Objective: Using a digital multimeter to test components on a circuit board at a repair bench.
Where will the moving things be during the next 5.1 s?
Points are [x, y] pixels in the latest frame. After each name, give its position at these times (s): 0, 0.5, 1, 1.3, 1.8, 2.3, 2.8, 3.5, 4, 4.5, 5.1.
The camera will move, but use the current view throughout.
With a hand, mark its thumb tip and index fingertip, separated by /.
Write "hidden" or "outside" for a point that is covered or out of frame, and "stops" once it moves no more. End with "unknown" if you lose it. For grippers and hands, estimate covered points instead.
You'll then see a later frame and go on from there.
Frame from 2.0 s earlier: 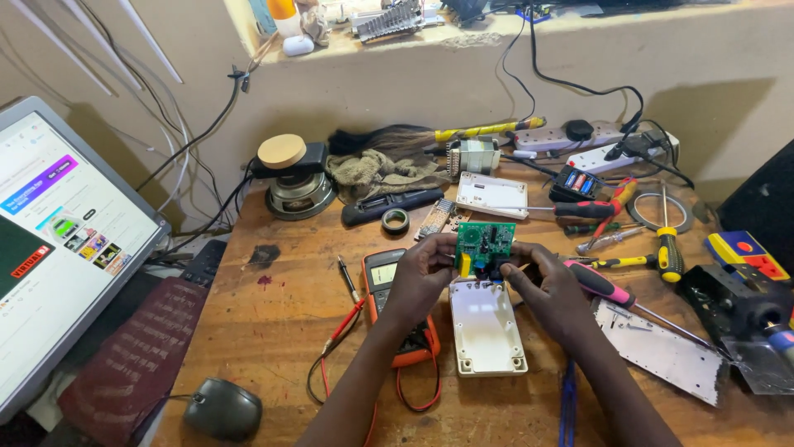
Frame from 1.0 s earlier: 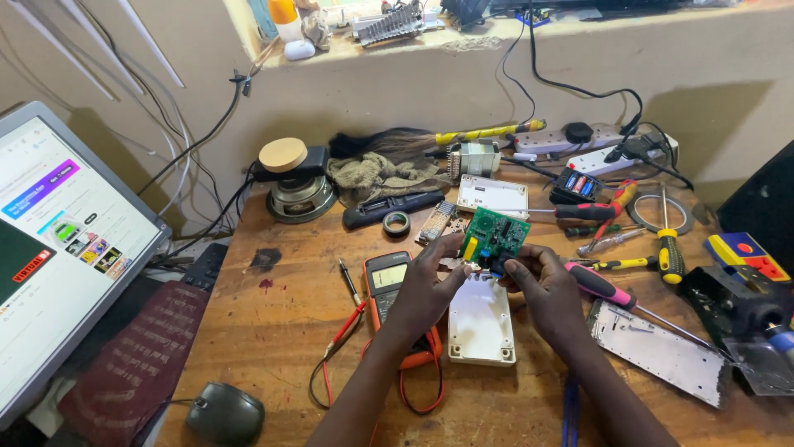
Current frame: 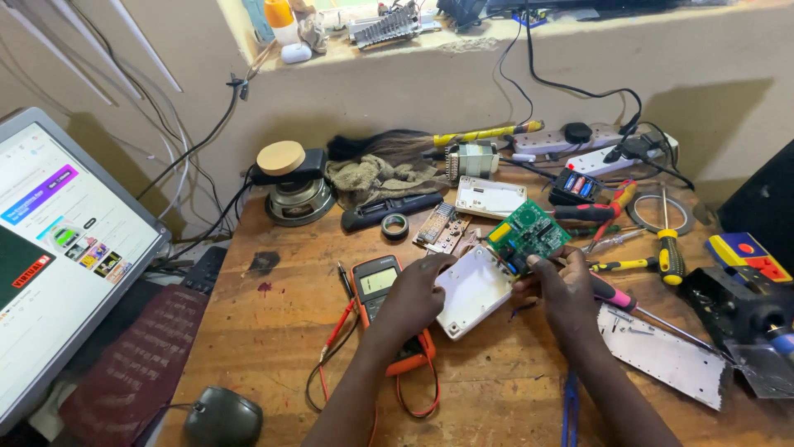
green circuit board: [527, 237] [505, 277] [498, 303] [500, 310] [496, 306] [500, 283] [460, 266] [461, 263] [478, 278] stops
deep white plastic case: [471, 292] [438, 303] [427, 310] [426, 310] [421, 311] [429, 289] [395, 273] [396, 274] [392, 267] stops
orange digital multimeter: [390, 313] [390, 313] [390, 313] [390, 313] [349, 280] [346, 275] [422, 354] [441, 370] stops
red test probe: [340, 324] [340, 324] [340, 324] [340, 324] [340, 324] [340, 324] [340, 324] [340, 324] [334, 306] [329, 292] [324, 249]
black test probe: [345, 281] [345, 281] [345, 281] [345, 281] [345, 281] [345, 281] [345, 281] [345, 281] [344, 281] [344, 283] [375, 234]
left hand: [436, 289]/[455, 262] [404, 288]/[435, 275] [395, 292]/[430, 283] [409, 277]/[426, 259] [372, 281]/[317, 248] [365, 262]/[354, 265] [414, 330]/[406, 313] [396, 305]/[386, 310] [349, 286]/[338, 278] [333, 320]/[327, 303] [329, 261]/[325, 241]
right hand: [530, 254]/[547, 250] [520, 265]/[518, 264] [513, 293]/[514, 283] [522, 279]/[521, 269] [494, 276]/[488, 266] [508, 254]/[499, 245] [463, 240]/[458, 236] [490, 239]/[485, 233] [430, 251]/[422, 251] [354, 300]/[341, 298] [364, 234]/[352, 220]

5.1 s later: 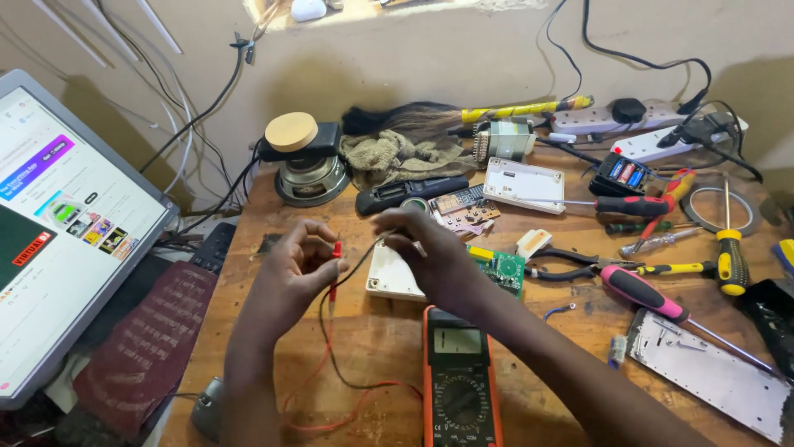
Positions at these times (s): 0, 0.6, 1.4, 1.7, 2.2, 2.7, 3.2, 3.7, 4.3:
red test probe: [335, 267] [495, 242] [514, 230] [531, 221] [541, 225] [543, 225] [550, 226] [554, 232] [552, 235]
black test probe: [395, 233] [576, 255] [559, 261] [556, 254] [572, 250] [571, 252] [572, 252] [574, 253] [566, 256]
left hand: [341, 262]/[337, 239] [506, 254]/[506, 227] [516, 243]/[512, 235] [530, 242]/[524, 236] [536, 246]/[534, 244] [536, 243]/[535, 245] [539, 245]/[541, 246] [544, 251]/[540, 251] [541, 252]/[538, 255]
right hand: [381, 236]/[369, 219] [554, 253]/[570, 248] [536, 260]/[549, 260] [539, 252]/[552, 250] [547, 244]/[561, 242] [550, 246]/[562, 244] [549, 248]/[560, 246] [549, 252]/[560, 249] [546, 255]/[557, 254]

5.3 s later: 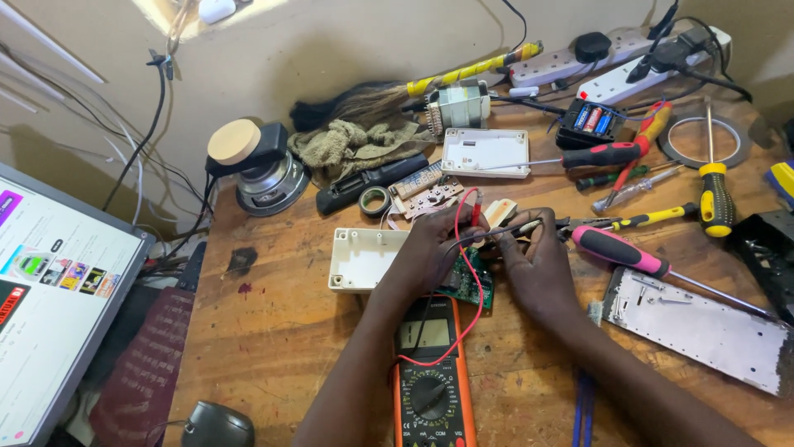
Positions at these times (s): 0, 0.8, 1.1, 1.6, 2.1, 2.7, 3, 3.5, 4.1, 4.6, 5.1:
red test probe: [475, 214] [479, 213] [481, 214] [482, 213] [483, 213] [483, 217] [482, 217] [481, 216] [482, 218] [475, 212] [491, 223]
black test probe: [516, 231] [519, 232] [520, 231] [520, 231] [520, 230] [520, 232] [519, 232] [519, 231] [521, 231] [532, 219] [509, 213]
left hand: [485, 228]/[484, 231] [487, 229]/[488, 230] [489, 232]/[489, 232] [492, 231]/[492, 230] [489, 230]/[492, 230] [488, 233]/[490, 231] [489, 232]/[491, 229] [490, 231]/[491, 228] [490, 235]/[490, 226] [490, 219]/[490, 214] [500, 233]/[491, 219]
right hand: [496, 232]/[512, 227] [499, 232]/[510, 227] [508, 233]/[517, 228] [504, 231]/[513, 227] [506, 233]/[517, 228] [509, 234]/[520, 229] [502, 232]/[513, 226] [506, 234]/[514, 227] [502, 234]/[511, 228] [504, 217]/[522, 207] [507, 225]/[515, 199]

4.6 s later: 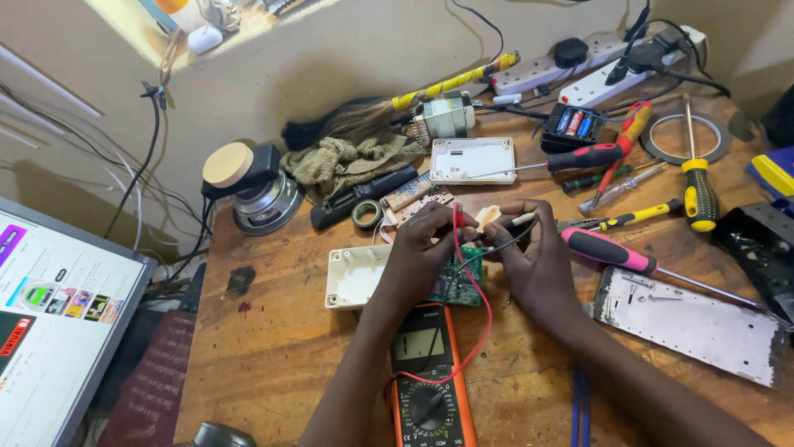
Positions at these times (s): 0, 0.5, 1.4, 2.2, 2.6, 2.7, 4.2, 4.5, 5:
red test probe: [458, 221] [474, 231] [496, 238] [500, 236] [499, 235] [499, 236] [500, 237] stops
black test probe: [514, 225] [493, 219] [443, 207] [457, 227] stops
left hand: [473, 227]/[472, 222] [482, 240]/[474, 227] [445, 217]/[454, 206] [472, 237]/[475, 221] stops
right hand: [486, 224]/[504, 213] [491, 231]/[498, 205] [474, 247]/[478, 234] [487, 256]/[481, 244] stops

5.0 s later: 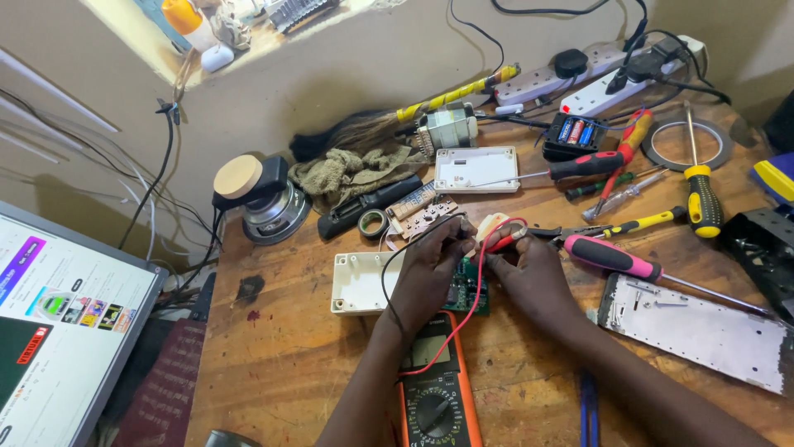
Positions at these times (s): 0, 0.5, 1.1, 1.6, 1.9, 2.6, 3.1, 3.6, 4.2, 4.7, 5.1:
black test probe: [460, 231] [463, 234] [460, 228] [463, 226] [468, 228] [475, 230] [475, 230] [476, 230] [477, 230] [475, 229] [469, 226]

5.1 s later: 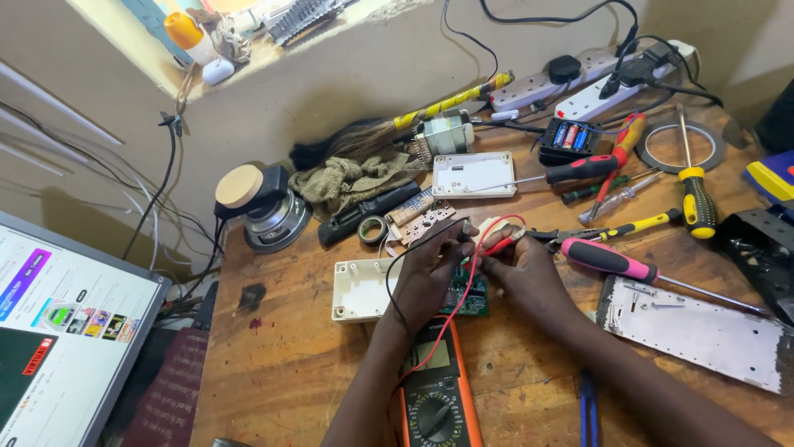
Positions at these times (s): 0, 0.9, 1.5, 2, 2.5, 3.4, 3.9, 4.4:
green circuit board: [464, 288] [464, 288] [464, 288] [464, 288] [464, 288] [464, 288] [464, 288] [432, 283]
red test probe: [502, 243] [500, 242] [497, 242] [500, 238] [497, 240] [502, 236] [504, 245] [480, 259]
black test probe: [465, 232] [457, 238] [456, 239] [455, 239] [459, 242] [453, 238] [388, 255] [356, 282]
left hand: [470, 242]/[474, 226] [467, 251]/[470, 242] [468, 256]/[469, 243] [467, 255]/[469, 244] [471, 261]/[470, 250] [467, 254]/[468, 241] [392, 255]/[398, 258] [354, 273]/[370, 272]
right hand: [478, 262]/[483, 248] [476, 256]/[480, 245] [477, 256]/[481, 247] [477, 253]/[484, 242] [482, 253]/[483, 243] [479, 247]/[488, 239] [496, 260]/[482, 252] [462, 272]/[459, 239]

